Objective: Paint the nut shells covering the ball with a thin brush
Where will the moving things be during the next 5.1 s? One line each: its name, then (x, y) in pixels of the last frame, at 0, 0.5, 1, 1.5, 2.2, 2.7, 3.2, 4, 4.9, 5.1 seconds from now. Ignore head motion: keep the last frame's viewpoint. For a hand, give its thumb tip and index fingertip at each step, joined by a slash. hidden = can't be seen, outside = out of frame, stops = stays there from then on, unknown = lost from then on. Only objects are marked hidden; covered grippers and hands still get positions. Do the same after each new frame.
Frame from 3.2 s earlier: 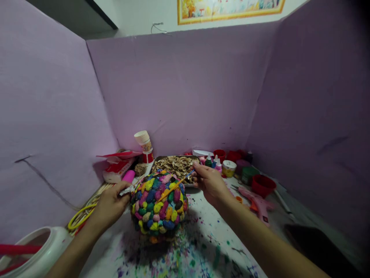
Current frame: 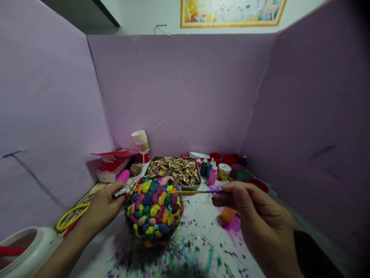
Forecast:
thin blue and orange paintbrush: (201, 192) (193, 200) (194, 198) (192, 206) (190, 208) (189, 208) (188, 197) (187, 195) (180, 177) (180, 178)
right hand: (233, 186)/(222, 189) (225, 191)/(214, 196) (223, 196)/(213, 198) (222, 205)/(212, 211) (221, 209)/(212, 215) (222, 209)/(212, 215) (216, 181)/(211, 187) (207, 183)/(207, 189) (181, 217)/(183, 191) (177, 221)/(179, 189)

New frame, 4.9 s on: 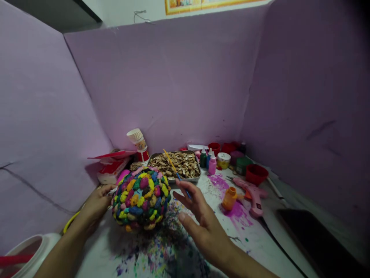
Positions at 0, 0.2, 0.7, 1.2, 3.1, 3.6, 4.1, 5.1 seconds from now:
ball covered in colorful painted nut shells: hidden hidden (141, 199) (138, 198) hidden hidden (132, 198) (130, 199)
thin blue and orange paintbrush: (175, 171) (176, 172) (174, 172) (168, 172) (234, 181) (242, 181) (185, 192) (160, 198)
right hand: (179, 211)/(179, 185) (176, 215)/(176, 183) (171, 214)/(172, 182) (168, 216)/(168, 184) (232, 167)/(238, 181) (249, 158)/(251, 172) (222, 180)/(213, 184) (186, 187)/(180, 195)

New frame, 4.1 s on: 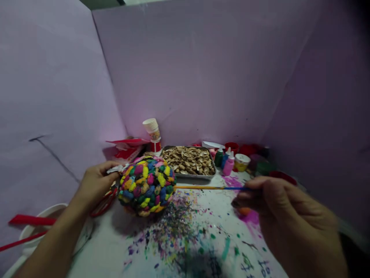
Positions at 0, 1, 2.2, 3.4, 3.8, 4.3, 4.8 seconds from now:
thin blue and orange paintbrush: (213, 188) (182, 190) (184, 194) (174, 181) (181, 180) (183, 181) (183, 185)
right hand: (265, 181)/(248, 185) (213, 183)/(204, 190) (212, 185)/(204, 194) (194, 161)/(194, 172) (205, 160)/(203, 171) (213, 170)/(204, 178) (211, 172)/(202, 182)

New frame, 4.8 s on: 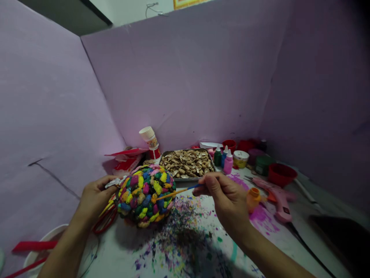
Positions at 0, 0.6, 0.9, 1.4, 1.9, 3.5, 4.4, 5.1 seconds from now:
thin blue and orange paintbrush: (180, 192) (178, 193) (169, 210) (175, 201) (177, 197) (200, 164) (187, 172) (187, 175)
right hand: (205, 175)/(199, 186) (203, 179)/(195, 189) (187, 232)/(182, 229) (200, 206)/(191, 213) (201, 199)/(192, 207) (226, 170)/(215, 167) (181, 209)/(179, 182) (184, 222)/(175, 184)

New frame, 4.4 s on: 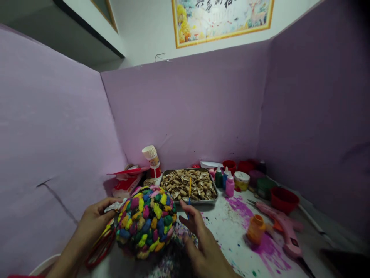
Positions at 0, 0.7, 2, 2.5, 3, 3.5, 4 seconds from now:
ball covered in colorful painted nut shells: (145, 221) (145, 219) (159, 219) (151, 235) (148, 231) (146, 224) (146, 223)
thin blue and orange paintbrush: (190, 195) (190, 198) (200, 188) (194, 195) (201, 187) (217, 184) (193, 193)
left hand: (120, 208)/(122, 206) (121, 208)/(121, 203) (127, 222)/(132, 216) (118, 210)/(122, 205) (128, 210)/(129, 205) (129, 210)/(126, 203) (126, 210)/(122, 204)
right hand: (184, 236)/(181, 205) (187, 252)/(177, 207) (193, 231)/(190, 204) (189, 242)/(183, 213) (196, 230)/(192, 202) (213, 194)/(209, 189) (192, 213)/(187, 207)

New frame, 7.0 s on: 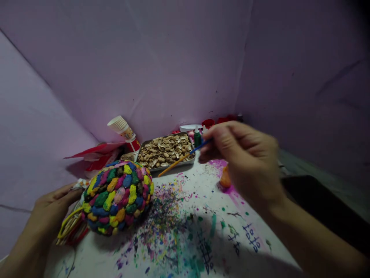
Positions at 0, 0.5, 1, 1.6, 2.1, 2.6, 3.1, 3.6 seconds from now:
thin blue and orange paintbrush: (185, 158) (165, 164) (165, 168) (162, 167) stops
right hand: (214, 127)/(206, 142) (181, 148)/(174, 156) (178, 152)/(172, 162) (177, 153)/(172, 162) (176, 156)/(170, 164) (175, 156)/(171, 167) (176, 155)/(172, 166) (175, 157)/(171, 170)

